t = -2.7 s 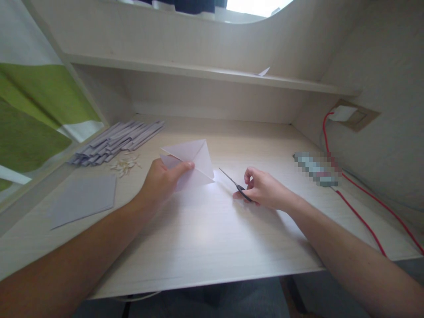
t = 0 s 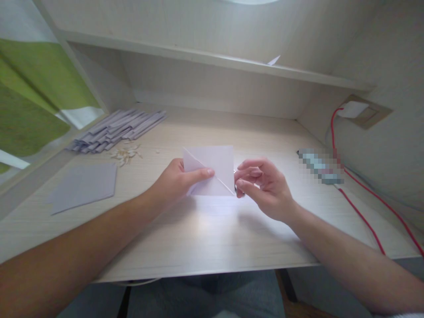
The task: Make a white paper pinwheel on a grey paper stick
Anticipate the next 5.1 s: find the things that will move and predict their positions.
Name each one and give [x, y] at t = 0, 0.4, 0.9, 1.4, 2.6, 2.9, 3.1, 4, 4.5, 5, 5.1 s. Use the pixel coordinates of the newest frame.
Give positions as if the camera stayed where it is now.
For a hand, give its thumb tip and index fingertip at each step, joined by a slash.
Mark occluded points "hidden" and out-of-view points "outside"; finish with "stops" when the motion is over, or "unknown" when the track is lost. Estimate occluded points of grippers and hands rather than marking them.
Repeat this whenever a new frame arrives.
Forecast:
right hand: [238, 184]/[239, 172] [235, 191]/[232, 190] [234, 191]/[231, 190] [234, 191]/[234, 190] [234, 188]/[233, 185] [235, 189]/[232, 187] [235, 187]/[231, 186] [233, 187]/[231, 185] [234, 186]/[233, 184] [234, 186]/[239, 182] [234, 185]/[238, 182]

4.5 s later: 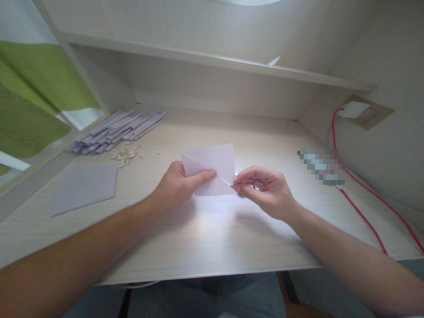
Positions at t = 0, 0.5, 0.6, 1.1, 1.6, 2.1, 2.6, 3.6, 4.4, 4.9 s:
creased white paper square: [211, 170] [212, 170] [212, 169] [212, 170] [212, 170] [209, 170] [221, 176] [221, 168] [200, 159] [203, 164]
left hand: [219, 172]/[216, 172] [219, 174]/[217, 175] [218, 174]/[216, 175] [218, 173]/[217, 175] [217, 174]/[216, 173] [217, 171]/[214, 170] [229, 178]/[225, 178] [228, 170]/[222, 170] [205, 161]/[202, 161] [209, 166]/[204, 168]
right hand: [235, 187]/[235, 185] [236, 187]/[240, 183] [236, 186]/[240, 183] [237, 186]/[238, 185] [236, 184]/[240, 182] [240, 176]/[241, 176] [295, 162]/[302, 159] [304, 164]/[316, 167] [245, 189]/[253, 191] [290, 159]/[299, 156]

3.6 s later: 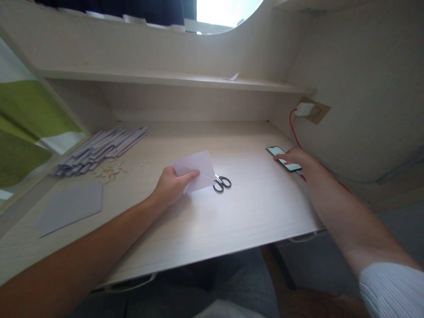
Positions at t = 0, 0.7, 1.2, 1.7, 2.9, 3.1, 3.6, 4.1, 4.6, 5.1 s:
creased white paper square: [196, 171] [176, 166] [179, 170] [180, 171] [177, 169] [174, 168] [167, 163] stops
black-handled scissors: [219, 182] [214, 179] [212, 179] [212, 179] [214, 181] [213, 176] [208, 170] [207, 186] stops
left hand: [202, 172]/[198, 173] [179, 167]/[179, 168] [184, 171]/[182, 173] [185, 172]/[184, 174] [179, 169]/[180, 167] [177, 167]/[179, 165] [170, 161]/[172, 156] [168, 158]/[169, 148] [168, 157]/[167, 145] [168, 158]/[169, 153]
right hand: [273, 159]/[283, 159] [222, 187]/[230, 187] [261, 155]/[268, 153] unknown

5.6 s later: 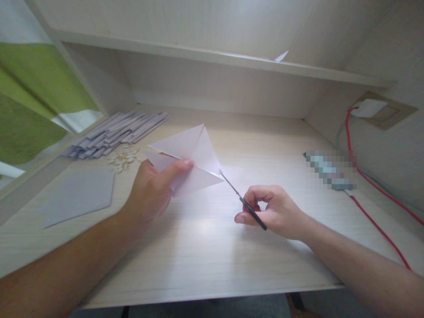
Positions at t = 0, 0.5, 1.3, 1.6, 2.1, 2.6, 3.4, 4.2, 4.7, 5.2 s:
creased white paper square: [190, 161] [190, 160] [190, 160] [190, 160] [190, 160] [196, 167] [218, 207] [218, 174] [213, 173] [214, 174]
black-handled scissors: [242, 201] [243, 201] [243, 201] [244, 200] [245, 198] [250, 183] [248, 203] stops
left hand: [194, 160]/[193, 154] [195, 159]/[193, 156] [194, 158]/[192, 156] [194, 158]/[192, 156] [195, 159]/[193, 156] [202, 167]/[200, 164] [213, 208]/[213, 203] [225, 178]/[222, 174] [218, 176]/[219, 172] [220, 177]/[218, 175]
right hand: [233, 220]/[250, 217] [233, 219]/[250, 217] [232, 218]/[249, 215] [233, 218]/[251, 217] [234, 217]/[256, 214] [240, 195]/[251, 194] [237, 198]/[239, 194] [235, 186]/[236, 186] [240, 200]/[236, 200] [243, 200]/[236, 199]

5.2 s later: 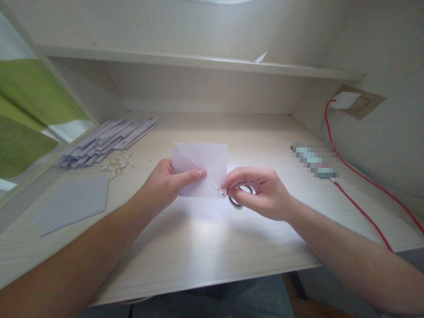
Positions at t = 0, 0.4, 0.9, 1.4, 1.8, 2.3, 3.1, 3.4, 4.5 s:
right hand: [230, 192]/[222, 191] [228, 194]/[225, 196] [228, 189]/[224, 191] [227, 189]/[225, 189] [228, 188]/[225, 188] [228, 188]/[225, 186] [226, 185]/[236, 181] [225, 185]/[237, 180] [224, 185]/[231, 181]

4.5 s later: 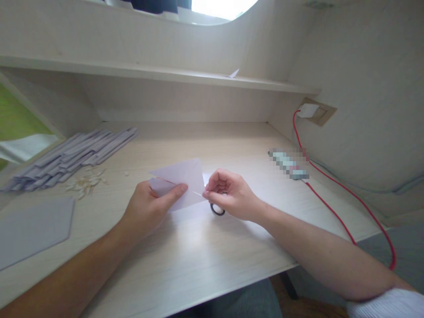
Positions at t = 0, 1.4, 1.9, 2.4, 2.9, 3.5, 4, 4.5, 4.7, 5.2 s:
creased white paper square: [183, 185] [176, 179] [175, 177] [172, 175] [159, 167] [144, 161] stops
black-handled scissors: [216, 206] [216, 192] [218, 191] [211, 180] [211, 184] [208, 195] stops
left hand: [190, 188]/[187, 192] [184, 180]/[180, 182] [183, 180]/[178, 184] [177, 177]/[174, 178] [165, 167]/[163, 160] [152, 160]/[147, 157] [152, 160]/[146, 156] [153, 161]/[148, 157] [154, 161]/[148, 157] [155, 160]/[150, 155]
right hand: [204, 196]/[210, 192] [224, 197]/[228, 199] [222, 196]/[229, 200] [206, 188]/[210, 190] [201, 198]/[216, 194] [200, 211]/[217, 206] [199, 215]/[218, 207] stops

